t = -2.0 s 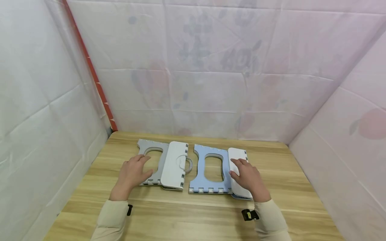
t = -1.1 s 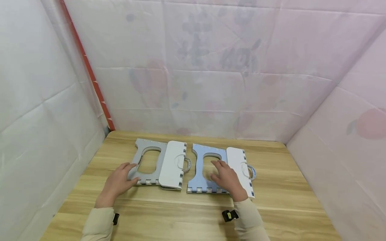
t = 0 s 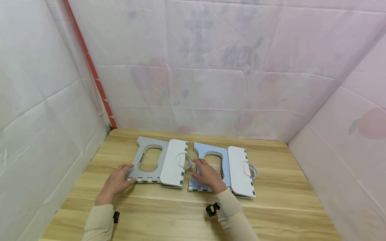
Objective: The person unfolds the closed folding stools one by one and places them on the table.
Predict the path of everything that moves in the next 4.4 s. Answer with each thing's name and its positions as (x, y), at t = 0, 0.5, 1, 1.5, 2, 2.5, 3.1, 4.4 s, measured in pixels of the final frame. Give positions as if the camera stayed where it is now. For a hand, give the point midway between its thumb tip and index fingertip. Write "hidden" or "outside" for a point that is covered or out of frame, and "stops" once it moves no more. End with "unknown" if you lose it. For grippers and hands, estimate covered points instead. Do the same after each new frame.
right hand: (197, 168) (191, 168) (191, 165) (193, 167) (191, 168) (192, 163) (191, 158) (193, 159)

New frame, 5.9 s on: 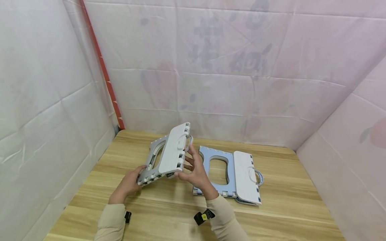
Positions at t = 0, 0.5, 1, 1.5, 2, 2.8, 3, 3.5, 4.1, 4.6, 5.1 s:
left hand: (147, 179) (150, 180) (153, 181) (156, 181) (159, 181) (163, 181) (164, 181) stops
right hand: (189, 158) (188, 156) (183, 157) (181, 155) (181, 153) (177, 152) (177, 151) (174, 149) (169, 150) stops

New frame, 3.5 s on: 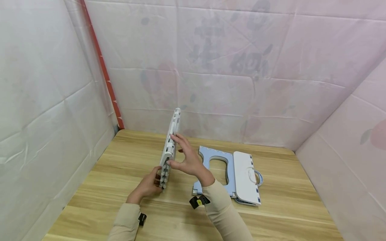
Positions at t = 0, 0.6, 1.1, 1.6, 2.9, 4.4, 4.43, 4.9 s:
right hand: (174, 150) (169, 150) (168, 150) (167, 150) (167, 151) (174, 159) (174, 160) (170, 168)

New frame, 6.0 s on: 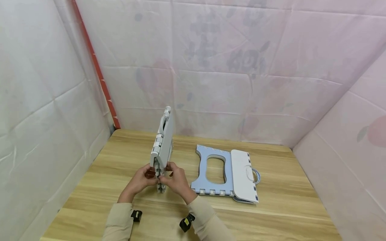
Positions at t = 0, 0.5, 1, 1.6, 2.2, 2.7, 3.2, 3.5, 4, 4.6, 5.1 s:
left hand: (164, 175) (164, 174) (163, 176) (158, 176) (155, 176) (151, 175) (150, 174) (149, 172) (148, 172) (146, 170) (145, 169)
right hand: (166, 172) (170, 173) (172, 174) (174, 174) (175, 173) (176, 172) (177, 172) (177, 172) (178, 171) stops

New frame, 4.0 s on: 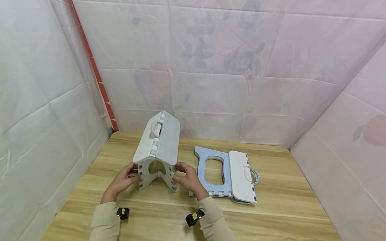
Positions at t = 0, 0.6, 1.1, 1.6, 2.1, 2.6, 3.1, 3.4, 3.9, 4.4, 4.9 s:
left hand: (146, 174) (144, 172) (144, 171) (145, 172) (140, 166) (137, 161) (141, 158) (145, 157) (152, 155) stops
right hand: (176, 173) (177, 172) (178, 171) (178, 171) (180, 164) (181, 159) (177, 155) (172, 154) (165, 152) stops

